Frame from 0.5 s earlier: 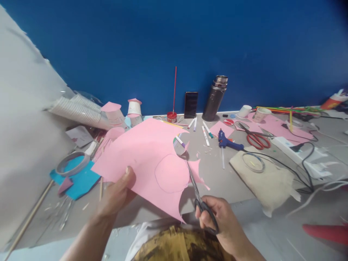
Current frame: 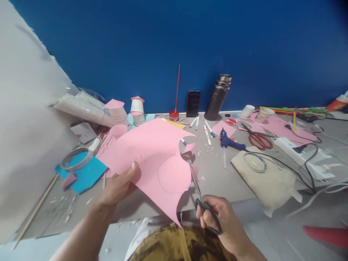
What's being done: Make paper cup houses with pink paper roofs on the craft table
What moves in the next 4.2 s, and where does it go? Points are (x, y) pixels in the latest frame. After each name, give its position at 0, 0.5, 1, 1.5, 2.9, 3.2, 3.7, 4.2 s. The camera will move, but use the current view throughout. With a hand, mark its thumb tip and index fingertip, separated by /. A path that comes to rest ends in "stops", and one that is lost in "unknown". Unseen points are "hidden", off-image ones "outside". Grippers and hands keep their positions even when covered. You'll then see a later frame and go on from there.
black-handled scissors: (200, 197) (199, 199) (199, 202) (196, 203) (195, 206) (195, 206) (195, 209) (197, 204)
large pink paper sheet: (151, 157) (152, 164) (157, 170) (158, 172) (158, 174) (158, 175) (159, 174) (161, 169)
left hand: (143, 161)/(145, 152) (140, 162)/(150, 154) (143, 167)/(157, 167) (144, 169)/(160, 166) (144, 171)/(158, 169) (144, 172)/(157, 170) (147, 167)/(158, 166) (139, 161)/(155, 163)
right hand: (202, 212)/(198, 220) (205, 215)/(200, 223) (208, 219)/(199, 225) (200, 224)/(198, 228) (202, 225)/(198, 230) (201, 227)/(199, 231) (197, 235)/(201, 236) (198, 223)/(198, 228)

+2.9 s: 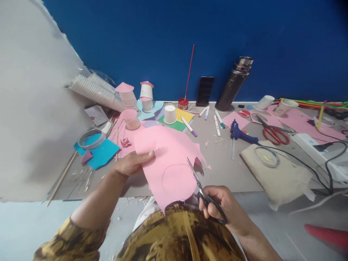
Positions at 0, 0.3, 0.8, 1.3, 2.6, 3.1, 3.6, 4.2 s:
black-handled scissors: (201, 190) (201, 190) (199, 193) (202, 189) (199, 178) (199, 181) (198, 183) (198, 184)
large pink paper sheet: (166, 158) (166, 158) (167, 158) (168, 153) (179, 138) (179, 139) (181, 140) (199, 147)
left hand: (153, 153)/(165, 154) (153, 154)/(165, 154) (156, 150)/(166, 150) (148, 143)/(163, 148) (183, 156)/(182, 159) (181, 156)/(183, 160) (179, 156)/(182, 160) (179, 159)/(183, 157)
right hand: (207, 207)/(202, 212) (206, 208)/(202, 213) (201, 216)/(204, 217) (202, 205)/(202, 210) (198, 190)/(193, 196) (198, 194)/(194, 199) (198, 198)/(194, 203) (197, 198)/(194, 204)

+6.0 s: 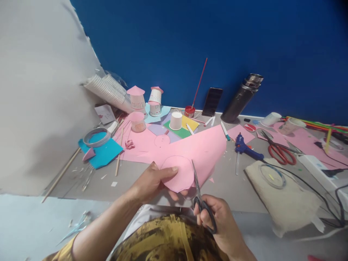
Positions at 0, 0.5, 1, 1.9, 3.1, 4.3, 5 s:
large pink paper sheet: (199, 154) (201, 162) (204, 170) (202, 178) (198, 183) (190, 200) (189, 201)
left hand: (182, 169)/(188, 173) (181, 169)/(186, 177) (182, 176)/(185, 184) (177, 174)/(172, 186) (177, 169)/(170, 178) (179, 173)/(169, 182) (178, 170)/(171, 179)

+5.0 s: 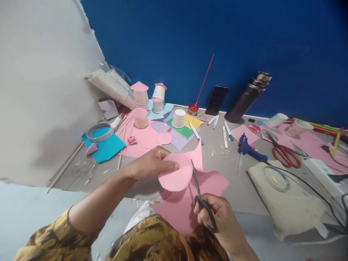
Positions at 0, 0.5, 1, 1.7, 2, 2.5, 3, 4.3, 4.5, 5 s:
black-handled scissors: (199, 195) (199, 197) (199, 198) (197, 195) (203, 169) (194, 139) (195, 133) (192, 140) stops
large pink paper sheet: (190, 199) (189, 200) (189, 201) (192, 193) (198, 188) (198, 180) stops
pink paper circle: (176, 173) (174, 175) (173, 179) (172, 175) (173, 168) (181, 152) (177, 132) (173, 131) stops
left hand: (180, 168)/(173, 176) (180, 171)/(169, 177) (180, 176)/(168, 180) (179, 172)/(168, 176) (178, 165)/(179, 165) (184, 150)/(186, 135) (180, 132)/(182, 133) (173, 128)/(174, 128) (173, 129)/(174, 129) (173, 129)/(176, 127)
right hand: (195, 212)/(195, 217) (193, 213)/(198, 219) (192, 215)/(198, 221) (195, 204)/(198, 214) (198, 174)/(200, 184) (185, 149)/(189, 141) (193, 135)/(191, 144) (187, 144)/(192, 155) (188, 142)/(191, 155) (186, 146)/(193, 156)

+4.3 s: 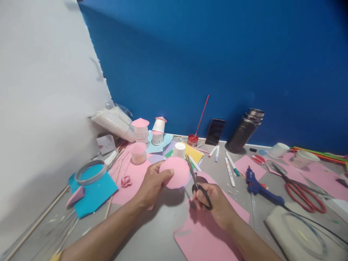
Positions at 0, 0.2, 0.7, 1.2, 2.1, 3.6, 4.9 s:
black-handled scissors: (196, 184) (196, 185) (196, 185) (195, 186) (196, 185) (210, 176) (196, 191)
pink paper circle: (175, 173) (175, 174) (174, 174) (174, 172) (174, 174) (188, 185) (174, 183)
left hand: (175, 170)/(176, 167) (175, 171)/(176, 170) (176, 172)/(178, 167) (175, 170)/(176, 167) (176, 171)/(177, 168) (188, 182)/(185, 183) (179, 175)/(179, 170)
right hand: (192, 191)/(198, 204) (192, 189)/(197, 204) (190, 192)/(200, 206) (193, 192)/(195, 205) (193, 191)/(195, 204) (195, 184)/(199, 183) (191, 200)/(198, 210)

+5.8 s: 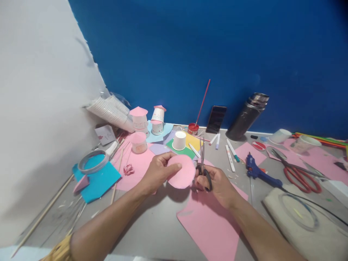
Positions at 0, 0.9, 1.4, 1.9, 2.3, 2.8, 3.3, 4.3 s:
black-handled scissors: (202, 167) (196, 175) (196, 175) (205, 168) (199, 168) (196, 174) (196, 175) (204, 170)
pink paper circle: (181, 171) (175, 165) (174, 166) (185, 183) (179, 169) (176, 167) (175, 168) (185, 187)
left hand: (183, 164)/(181, 162) (176, 160)/(170, 162) (176, 160)/(171, 162) (187, 176)/(182, 176) (183, 170)/(185, 166) (179, 168)/(179, 167) (178, 168)/(179, 167) (187, 187)/(187, 184)
right hand: (195, 176)/(197, 179) (196, 181)/(198, 193) (192, 183)/(201, 194) (193, 180)/(198, 177) (196, 173)/(195, 183) (192, 182)/(198, 192) (192, 183)/(200, 194) (193, 182)/(198, 177)

